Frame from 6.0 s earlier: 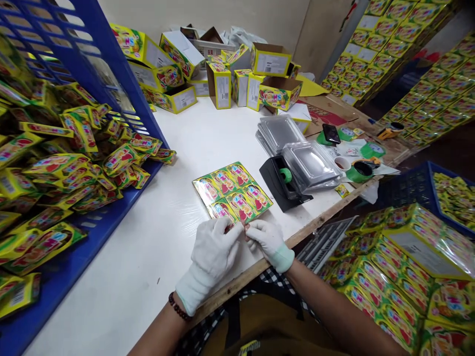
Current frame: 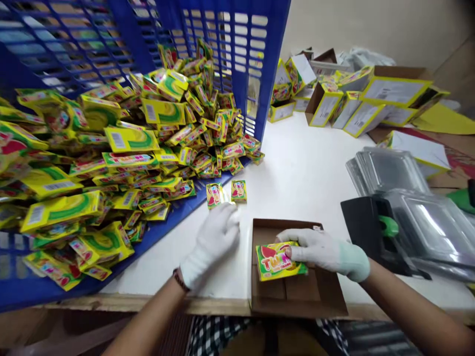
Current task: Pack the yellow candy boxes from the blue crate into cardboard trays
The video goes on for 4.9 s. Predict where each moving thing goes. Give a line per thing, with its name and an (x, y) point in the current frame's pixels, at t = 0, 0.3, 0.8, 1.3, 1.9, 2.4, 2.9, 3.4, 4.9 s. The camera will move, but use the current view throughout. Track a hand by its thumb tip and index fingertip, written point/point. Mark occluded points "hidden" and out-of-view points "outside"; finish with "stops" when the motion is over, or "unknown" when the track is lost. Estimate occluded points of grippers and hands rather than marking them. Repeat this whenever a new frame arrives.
yellow candy box: (281, 260) (267, 287) (265, 283) stops
yellow candy box: (215, 195) (213, 187) (219, 196) (266, 251) (264, 257) stops
yellow candy box: hidden hidden (230, 208) (228, 203) (236, 205) (285, 213) (259, 235) (257, 238) (268, 236)
yellow candy box: (238, 191) (238, 191) (238, 191) (238, 191) (238, 191) (238, 191) (245, 186) (238, 203) (306, 287)
left hand: (238, 225)/(240, 214) (235, 204)/(222, 193) (225, 207)/(214, 189) (235, 212)/(226, 192) (220, 206)/(217, 194) (259, 229)/(258, 215) (247, 198)/(240, 184) (241, 217)/(230, 202) (204, 196)/(197, 185)
right hand: (283, 259)/(274, 250) (273, 279)/(271, 273) (266, 247)/(262, 242) (277, 251)/(272, 241) (263, 234)/(258, 230) (289, 220)/(282, 210) (267, 229)/(264, 230) (265, 241)/(260, 237) (317, 279)/(307, 273)

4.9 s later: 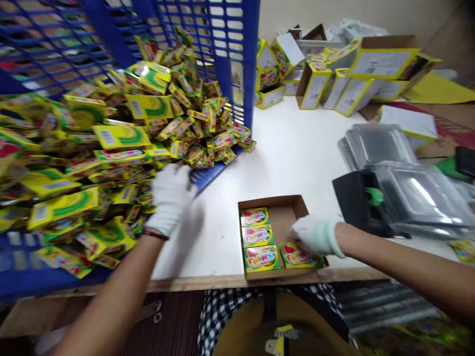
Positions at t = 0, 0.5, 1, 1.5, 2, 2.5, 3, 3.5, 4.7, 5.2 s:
yellow candy box: hidden (218, 191) (261, 209) (296, 234) (294, 235) stops
yellow candy box: hidden hidden hidden (186, 180) (237, 197) (289, 213) (285, 213) hidden (288, 217) (288, 217)
left hand: (198, 185)/(190, 175) (210, 192)/(206, 190) (253, 214)/(249, 201) (188, 184)/(181, 177) (237, 208)/(232, 188) (280, 230)/(278, 230) (300, 250)/(299, 230) (307, 259)/(306, 224) unknown
right hand: (306, 248)/(299, 244) (302, 264)/(287, 251) (289, 226)/(281, 214) (300, 231)/(286, 223) (297, 235)/(287, 226) (298, 206)/(294, 204) (289, 214)/(290, 215) (287, 214)/(286, 215) (458, 223)/(455, 164) unknown

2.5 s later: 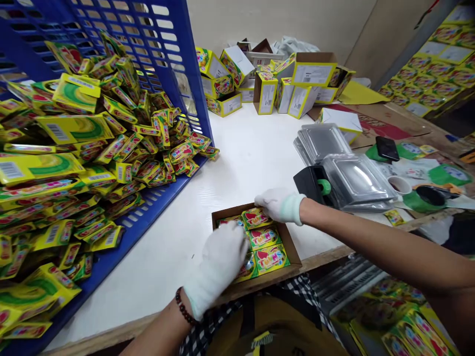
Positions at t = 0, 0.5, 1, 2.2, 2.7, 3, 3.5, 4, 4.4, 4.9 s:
stack of yellow candy boxes: hidden hidden hidden hidden hidden hidden hidden (213, 190) (240, 191) (211, 182)
left hand: (246, 238)/(245, 238) (269, 254)/(267, 234) (276, 261)/(272, 225) unknown
right hand: (261, 210)/(260, 209) (257, 219)/(259, 220) (254, 219)/(254, 220) (341, 215)/(334, 165) unknown

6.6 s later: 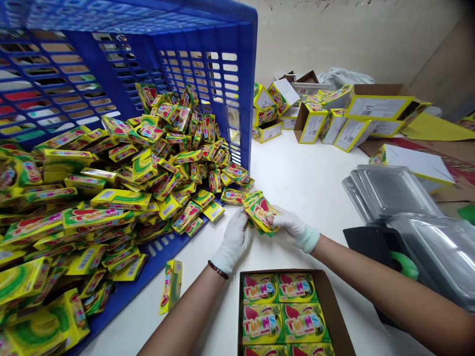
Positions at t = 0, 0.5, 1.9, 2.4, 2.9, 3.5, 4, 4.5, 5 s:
stack of yellow candy boxes: (260, 213) (261, 226) outside outside stops
yellow candy box: (171, 287) (171, 287) (215, 291) (258, 231) (266, 239) stops
stack of yellow candy boxes: hidden hidden hidden hidden (247, 207) (268, 226) (253, 212) (264, 225) (260, 233)
left hand: (252, 212)/(253, 208) (249, 217)/(249, 209) (213, 294)/(214, 274) (223, 224)/(221, 215) (236, 213)/(237, 210) (234, 200)/(241, 196) (246, 221)/(245, 200) (212, 222)/(206, 210) (237, 227)/(220, 203)
right hand: (269, 222)/(261, 212) (260, 243)/(257, 208) outside/(251, 334) (270, 232)/(266, 231) (259, 213)/(259, 217) (268, 217)/(253, 214) (259, 203)/(262, 200) (261, 228)/(251, 216) (248, 216)/(244, 205)

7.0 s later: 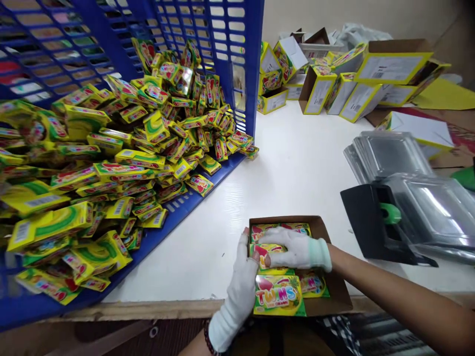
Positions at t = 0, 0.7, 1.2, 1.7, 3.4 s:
stack of yellow candy boxes: (278, 282) (270, 258) stops
stack of yellow candy boxes: hidden (241, 192) (246, 194) (252, 177) (242, 204)
left hand: (258, 252)/(248, 231) (251, 193)/(237, 189) (251, 201)/(239, 183) unknown
right hand: (263, 262)/(258, 249) (254, 153)/(259, 144) (256, 164)/(255, 162) (251, 171)/(250, 166) (266, 207)/(255, 199)

